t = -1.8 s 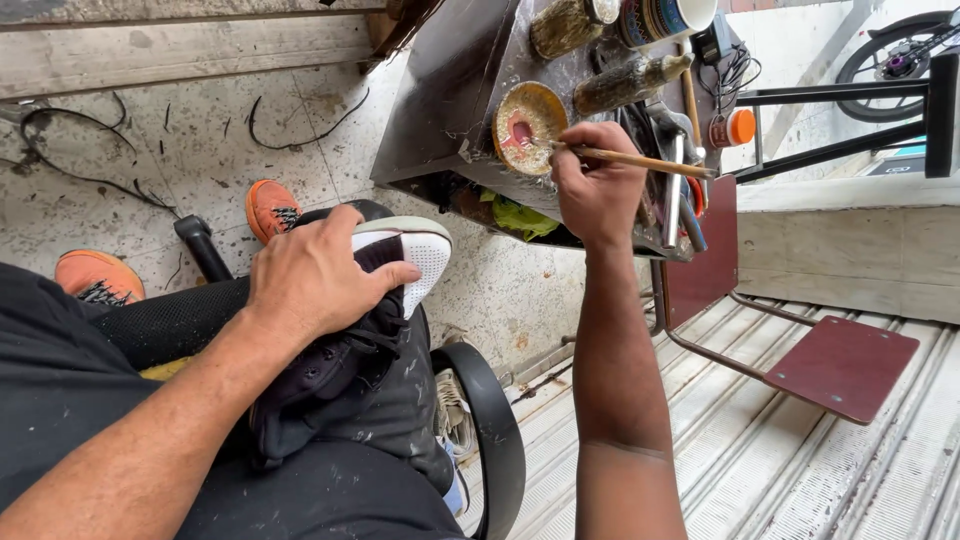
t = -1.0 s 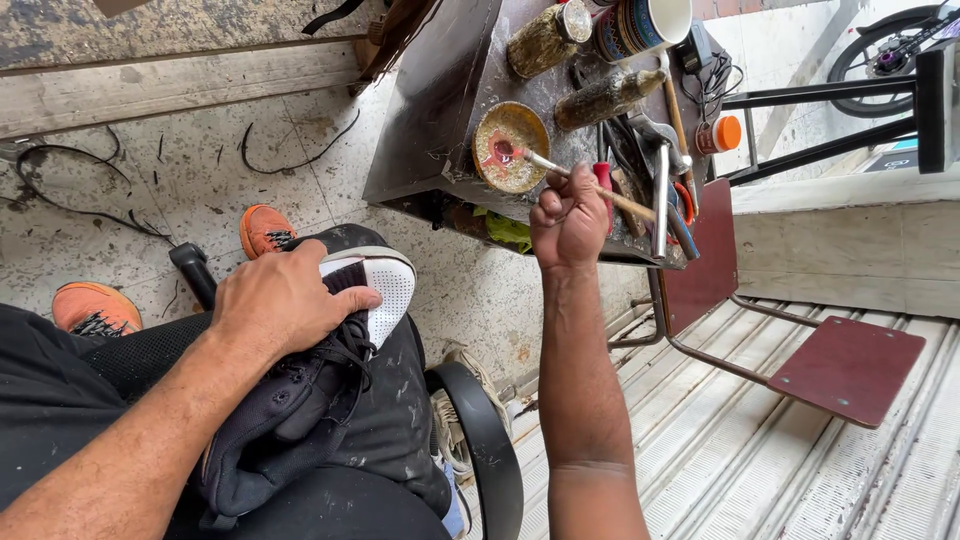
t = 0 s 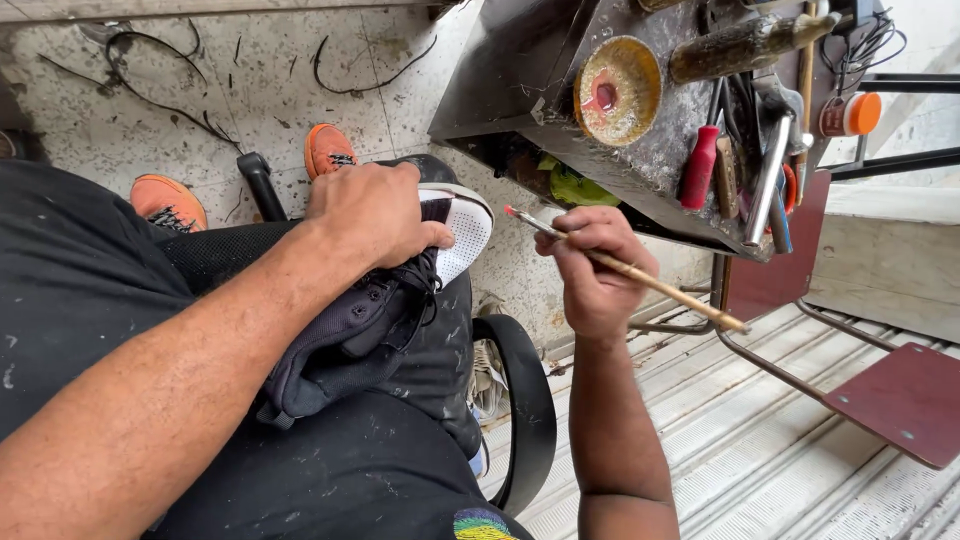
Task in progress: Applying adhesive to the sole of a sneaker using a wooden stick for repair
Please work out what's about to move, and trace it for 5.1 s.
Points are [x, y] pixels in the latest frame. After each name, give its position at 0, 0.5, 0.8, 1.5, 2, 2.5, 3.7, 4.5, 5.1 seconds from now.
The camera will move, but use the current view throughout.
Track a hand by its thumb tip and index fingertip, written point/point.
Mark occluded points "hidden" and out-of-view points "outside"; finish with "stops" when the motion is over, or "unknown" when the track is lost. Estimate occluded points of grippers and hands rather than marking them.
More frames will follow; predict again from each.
wooden glue brush: [624, 268] [570, 268] [560, 268] [540, 279] [535, 281] [576, 280] [585, 267] [530, 278] [724, 274]
left hand: [453, 238]/[403, 192] [456, 238]/[403, 190] [456, 237]/[402, 191] [457, 234]/[403, 190] [458, 233]/[403, 193] [456, 234]/[402, 196] [458, 232]/[400, 191] [458, 232]/[401, 192] [434, 228]/[393, 172]
right hand: [554, 244]/[573, 243] [504, 233]/[518, 237] [504, 221]/[507, 236] [487, 226]/[487, 238] [481, 227]/[479, 239] [513, 231]/[516, 244] [518, 230]/[527, 235] [479, 228]/[475, 238] [666, 251]/[667, 250]

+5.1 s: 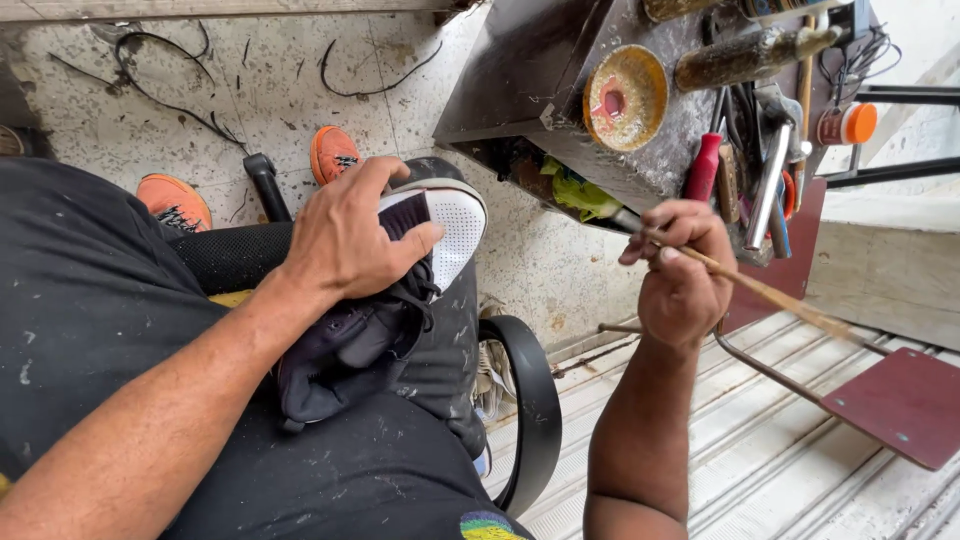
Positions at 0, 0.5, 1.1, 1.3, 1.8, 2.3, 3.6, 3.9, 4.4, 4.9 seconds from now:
black and white sneaker: [378, 300] [377, 299] [373, 311] [370, 311] stops
wooden glue brush: [727, 273] [774, 168] [708, 132] [711, 133] [681, 154] [672, 177] [517, 293] [524, 281] [549, 269] [550, 285]
left hand: [445, 225]/[405, 170] [474, 216]/[414, 184] [461, 203]/[392, 159] [452, 204]/[395, 163] [448, 205]/[393, 165] [440, 218]/[393, 171] [439, 215]/[394, 161] stops
right hand: [670, 250]/[671, 249] [697, 148]/[698, 145] [664, 111]/[667, 100] [659, 116]/[665, 112] [695, 146]/[703, 138] [663, 165]/[670, 158] [487, 251]/[476, 268] [482, 239]/[471, 260] [492, 233]/[489, 252] [502, 247]/[499, 268]

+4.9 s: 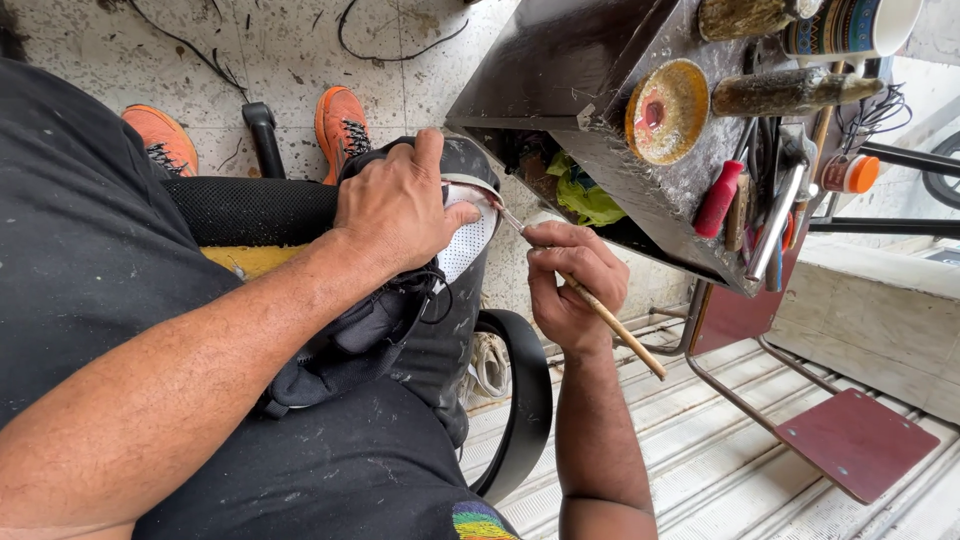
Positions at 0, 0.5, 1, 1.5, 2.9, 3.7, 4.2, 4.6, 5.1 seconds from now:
black and white sneaker: [378, 295] [379, 296] [377, 296] [394, 307] [388, 315] [382, 319] [385, 315] [386, 322] [382, 325]
wooden glue brush: [579, 289] [557, 272] [581, 275] [604, 228] [535, 243] [510, 250] [522, 257] [517, 254] [503, 255]
left hand: [471, 201]/[430, 136] [475, 206]/[428, 138] [476, 203]/[428, 136] [494, 288]/[465, 183] [490, 322]/[472, 235] [493, 324]/[474, 230] [481, 323]/[461, 221] [488, 328]/[472, 230] [487, 334]/[473, 236]
right hand: [535, 244]/[531, 265] [505, 229]/[504, 253] [526, 237]/[523, 247] [566, 233]/[538, 213] [507, 277]/[484, 274] [489, 262]/[490, 280] [493, 259]/[488, 283] [491, 266]/[499, 286] [486, 275]/[499, 290]

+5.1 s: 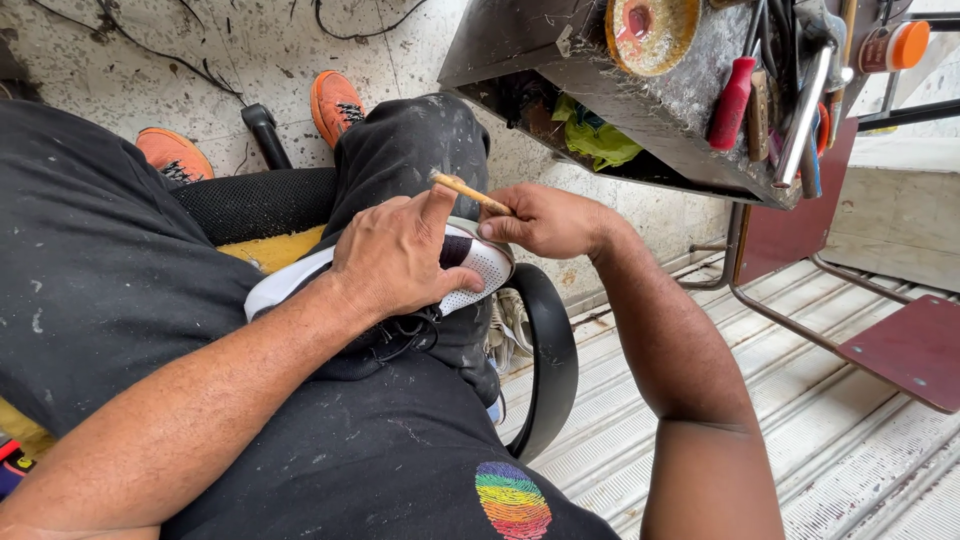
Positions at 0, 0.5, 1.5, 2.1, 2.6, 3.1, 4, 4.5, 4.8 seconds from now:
black and white sneaker: [384, 293] [376, 284] [364, 269] [354, 253] [362, 250] [364, 250] [355, 266] [349, 258] [385, 249]
wooden glue brush: [495, 206] [599, 153] [526, 294] [616, 262] [553, 280] [559, 277] [758, 70] [743, 61] [713, 83]
left hand: [487, 286]/[456, 189] [476, 276]/[439, 185] [441, 225]/[400, 167] [450, 210]/[404, 123] [452, 217]/[412, 116] [454, 218]/[408, 117] [437, 196]/[394, 131] [435, 194]/[385, 119] [445, 163]/[401, 96]
right hand: [481, 228]/[498, 242] [575, 129]/[539, 148] [481, 243]/[472, 256] [538, 234]/[557, 219] [499, 234]/[501, 244] [501, 236]/[501, 243] [709, 55]/[709, 43] [706, 48]/[723, 42] [721, 73]/[725, 81]

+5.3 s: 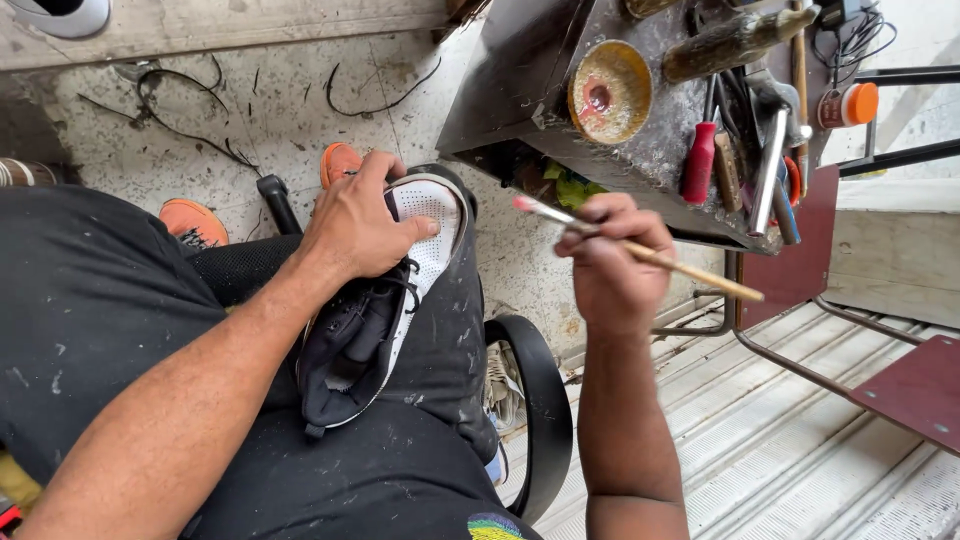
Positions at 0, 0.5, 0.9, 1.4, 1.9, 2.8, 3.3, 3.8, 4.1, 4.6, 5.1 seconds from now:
wooden glue brush: [638, 251] [548, 279] [543, 288] [526, 275] [544, 284] [523, 283] [520, 281] [734, 242] [696, 134] [699, 129] [666, 204]
left hand: [436, 226]/[401, 175] [433, 223]/[396, 174] [432, 225]/[393, 173] [432, 224]/[394, 175] [434, 225]/[393, 176] [433, 227]/[396, 174] [434, 231]/[395, 176] [450, 242]/[403, 171] [450, 240]/[394, 161] [439, 239]/[394, 163] [438, 244]/[397, 173]
right hand: [587, 239]/[606, 236] [491, 241]/[492, 250] [493, 246]/[487, 262] [485, 236]/[476, 250] [486, 253]/[483, 267] [483, 240]/[471, 256] [486, 242]/[476, 249] [666, 226]/[678, 232] [651, 122]/[647, 112] [667, 117]/[679, 114] [649, 201]/[656, 194]

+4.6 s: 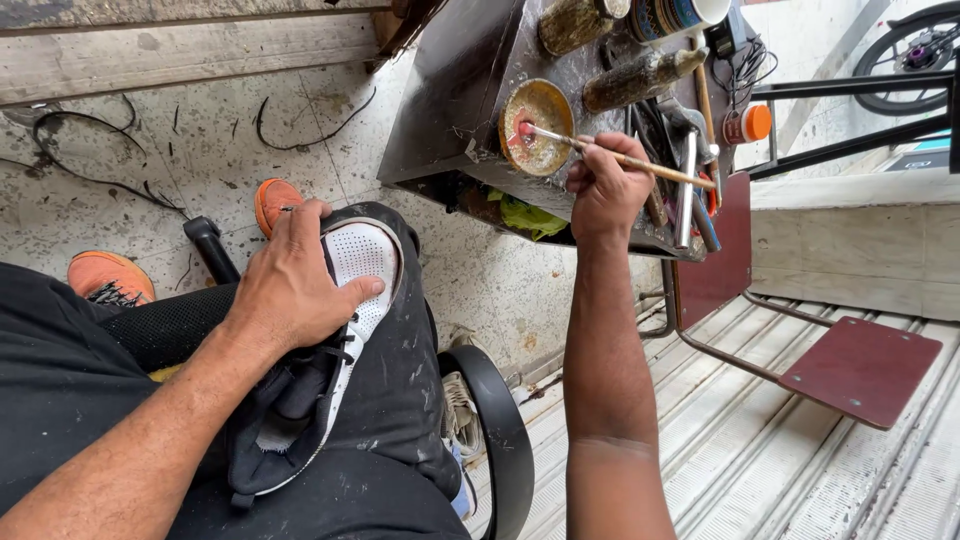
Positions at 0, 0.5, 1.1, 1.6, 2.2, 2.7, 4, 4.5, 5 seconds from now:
wooden glue brush: [618, 156] [592, 232] [479, 312] [462, 300] [465, 328] [475, 310] [636, 195] [613, 152] [604, 174]
right hand: [589, 146]/[599, 143] [576, 230]/[583, 223] [426, 290]/[426, 298] [423, 270]/[413, 285] [433, 292]/[427, 307] [434, 283]/[436, 296] [584, 171]/[601, 170] [573, 142]/[588, 143] [560, 150]/[574, 157]

